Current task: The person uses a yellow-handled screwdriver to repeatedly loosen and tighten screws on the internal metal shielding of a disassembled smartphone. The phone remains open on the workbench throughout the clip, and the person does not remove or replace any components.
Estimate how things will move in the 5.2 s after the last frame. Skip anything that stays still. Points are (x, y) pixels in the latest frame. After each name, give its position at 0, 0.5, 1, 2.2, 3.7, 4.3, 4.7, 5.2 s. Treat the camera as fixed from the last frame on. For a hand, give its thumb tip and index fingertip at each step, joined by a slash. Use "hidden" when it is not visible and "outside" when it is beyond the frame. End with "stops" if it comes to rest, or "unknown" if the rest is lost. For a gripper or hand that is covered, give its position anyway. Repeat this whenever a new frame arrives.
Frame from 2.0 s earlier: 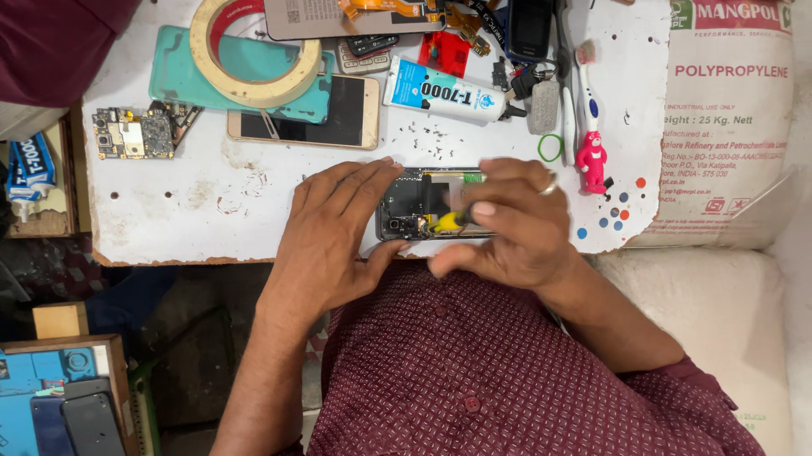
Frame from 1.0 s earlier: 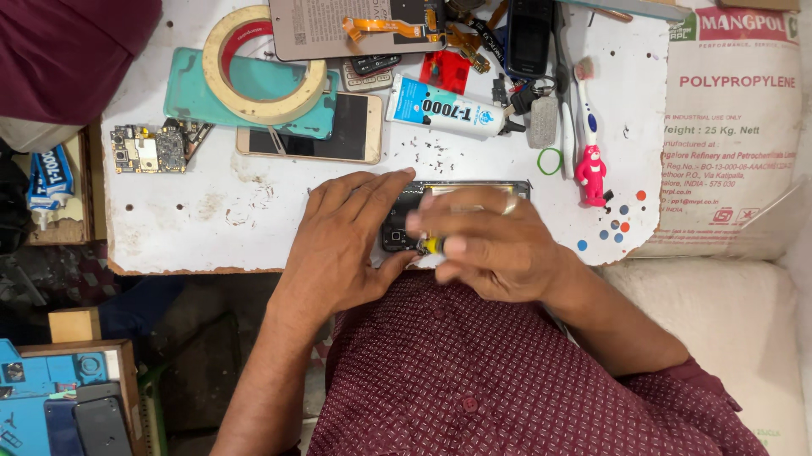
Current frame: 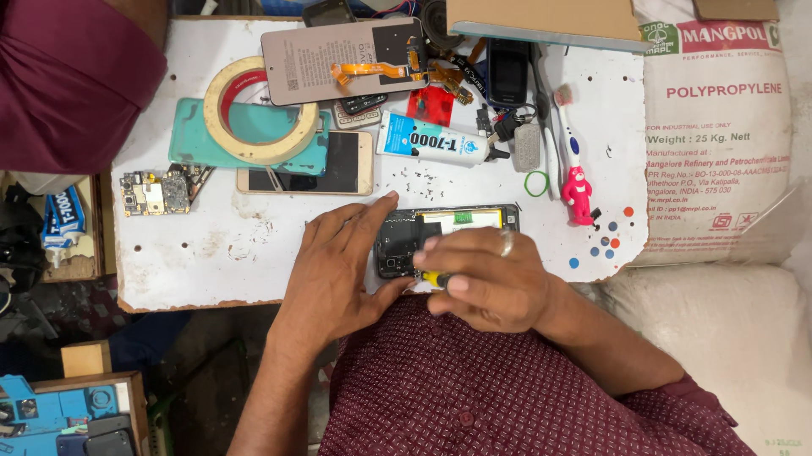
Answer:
yellow and black screwdriver: (436, 277) (472, 157) (469, 161) (501, 171) (531, 174) (533, 220) (525, 222) (528, 226)
left hand: (405, 288)/(390, 196) (396, 248)/(370, 188) (364, 230)/(356, 220) (372, 224)/(351, 222) (456, 231)/(441, 222) (444, 233)/(431, 225) (445, 234)/(430, 227) (437, 229)/(433, 224)
right hand: (427, 309)/(450, 274) (458, 176)/(503, 132) (455, 174)/(499, 126) (486, 182)/(538, 146) (533, 175)/(581, 144) (513, 229)/(604, 204) (506, 233)/(590, 211) (513, 233)/(592, 215)

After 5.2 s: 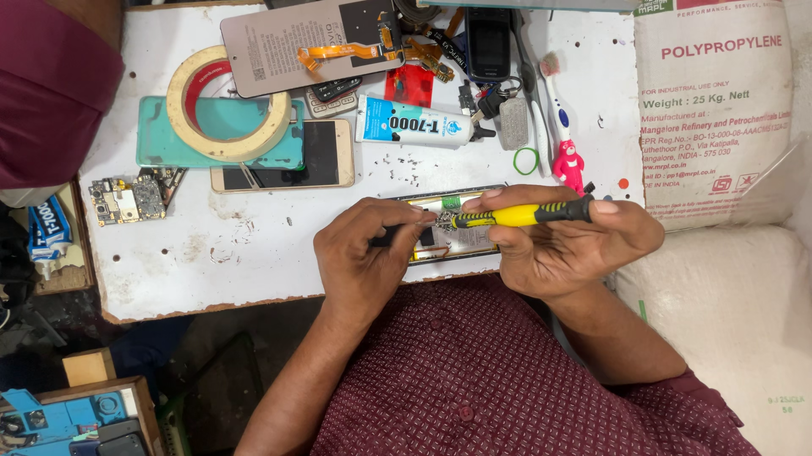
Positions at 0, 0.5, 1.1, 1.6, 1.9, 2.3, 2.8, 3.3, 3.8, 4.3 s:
yellow and black screwdriver: (514, 215) (506, 219) (506, 218) (530, 212) (550, 196) (532, 153) (466, 193) (445, 187) (428, 200) (424, 192)
left hand: (422, 218)/(416, 213) (427, 219)/(418, 211) (433, 220)/(419, 209) (449, 229)/(443, 217) (437, 213)/(431, 203) (391, 185)/(393, 169) (406, 287)/(372, 191) (396, 278)/(367, 189) (395, 278)/(372, 187) (396, 279)/(387, 213)
right hand: (499, 222)/(582, 202) (489, 224)/(567, 217) (482, 223)/(559, 220) (513, 216)/(596, 194) (536, 198)/(628, 173) (518, 162)/(598, 135) (457, 208)/(512, 178) (439, 201)/(479, 168) (422, 219)/(440, 184) (400, 218)/(425, 155)

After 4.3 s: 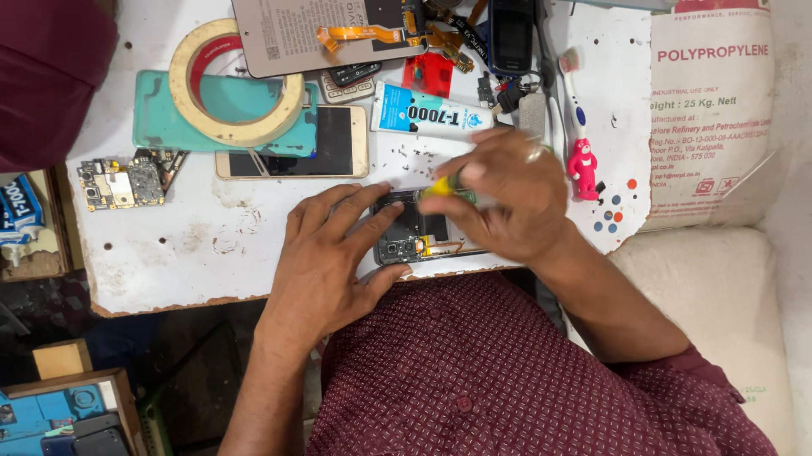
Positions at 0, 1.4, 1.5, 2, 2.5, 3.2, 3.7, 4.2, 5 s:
yellow and black screwdriver: (444, 186) (541, 137) (526, 139) (493, 129) (540, 126) (557, 160) (537, 195) (538, 204) (522, 212)
left hand: (404, 274)/(396, 207) (405, 273)/(408, 204) (405, 274)/(407, 205) (408, 275)/(392, 214) (434, 222)/(416, 186) (439, 209)/(433, 199) (436, 209)/(432, 200) (439, 212)/(437, 201) (438, 219)/(429, 205)
right hand: (414, 213)/(453, 148) (525, 145)/(599, 109) (508, 149)/(580, 111) (477, 140)/(536, 100) (553, 126)/(602, 83) (561, 156)/(638, 124) (524, 208)/(615, 179) (526, 211)/(615, 196) (502, 224)/(595, 209)

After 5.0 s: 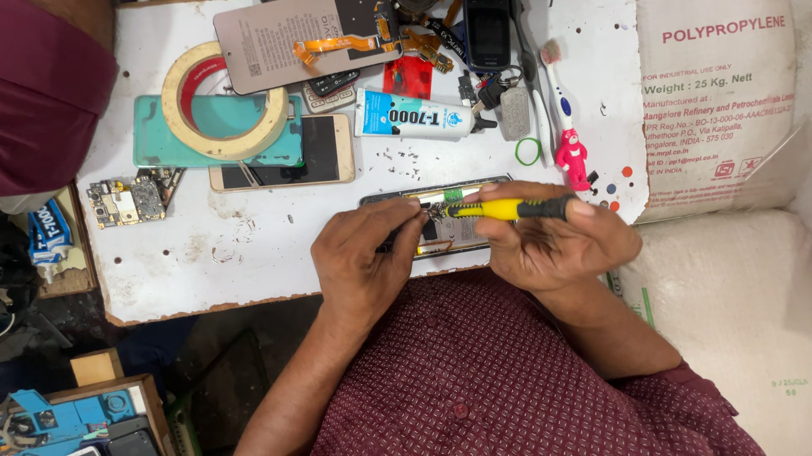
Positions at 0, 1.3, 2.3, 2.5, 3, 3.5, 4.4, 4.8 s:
yellow and black screwdriver: (500, 209) (393, 184) (404, 144) (404, 144) (381, 215) (380, 237) (364, 215) (354, 237)
left hand: (425, 219)/(414, 205) (378, 277)/(334, 187) (381, 280)/(337, 185) (381, 281)/(338, 186) (380, 279)/(338, 188) (381, 278)/(341, 192) (379, 278)/(347, 186) (376, 280)/(345, 186)
right hand: (483, 221)/(569, 203) (393, 201)/(426, 161) (397, 146)/(425, 99) (395, 145)/(426, 97) (380, 237)/(385, 187) (378, 259)/(375, 229) (355, 254)/(338, 199) (361, 258)/(343, 213)

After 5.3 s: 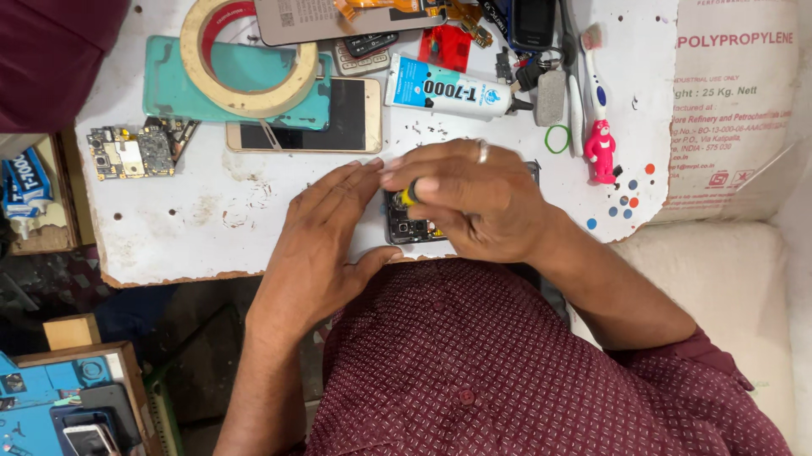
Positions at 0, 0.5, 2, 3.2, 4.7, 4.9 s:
yellow and black screwdriver: (409, 195) (401, 201) (603, 112) (499, 79) (519, 128) (520, 138)
left hand: (397, 258)/(382, 167) (392, 256)/(380, 192) (394, 250)/(398, 200) (375, 203)/(362, 195) (416, 187)/(409, 174) (413, 189)/(404, 178)
right hand: (395, 214)/(429, 149) (391, 225)/(413, 171) (594, 116)/(689, 73) (479, 95)/(542, 48) (521, 136)/(590, 96) (522, 145)/(602, 101)

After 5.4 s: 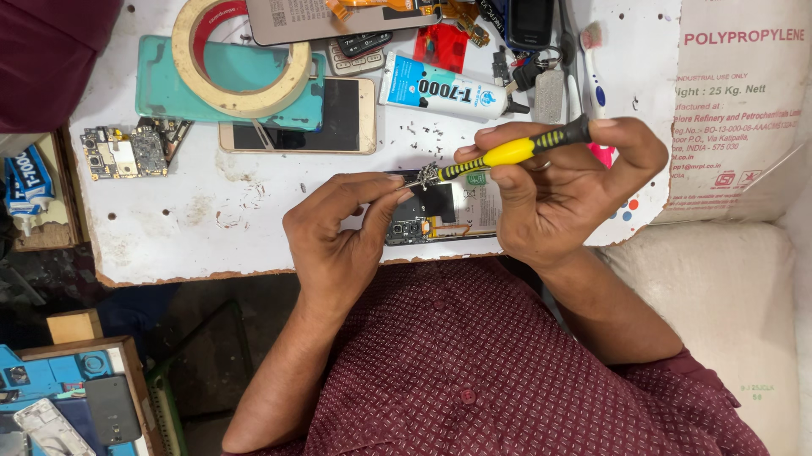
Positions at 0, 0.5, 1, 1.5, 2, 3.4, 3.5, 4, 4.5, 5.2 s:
yellow and black screwdriver: (506, 153) (479, 169) (420, 202) (393, 218) (397, 193) (384, 205) (406, 193) (512, 137) (617, 81) (514, 92)
left hand: (403, 193)/(396, 183) (406, 203)/(390, 179) (386, 262)/(357, 171) (392, 260)/(372, 158) (390, 254)/(366, 152) (390, 252)/(348, 138) (387, 250)/(351, 139) (393, 247)/(355, 141) (382, 252)/(378, 209) (365, 229)/(343, 226)
right hand: (502, 164)/(585, 122) (474, 188)/(555, 144) (419, 222)/(447, 182) (374, 245)/(387, 205) (374, 227)/(383, 155) (370, 239)/(383, 188) (370, 257)/(378, 203) (374, 257)/(385, 209) (600, 91)/(717, 52) (492, 105)/(576, 56)

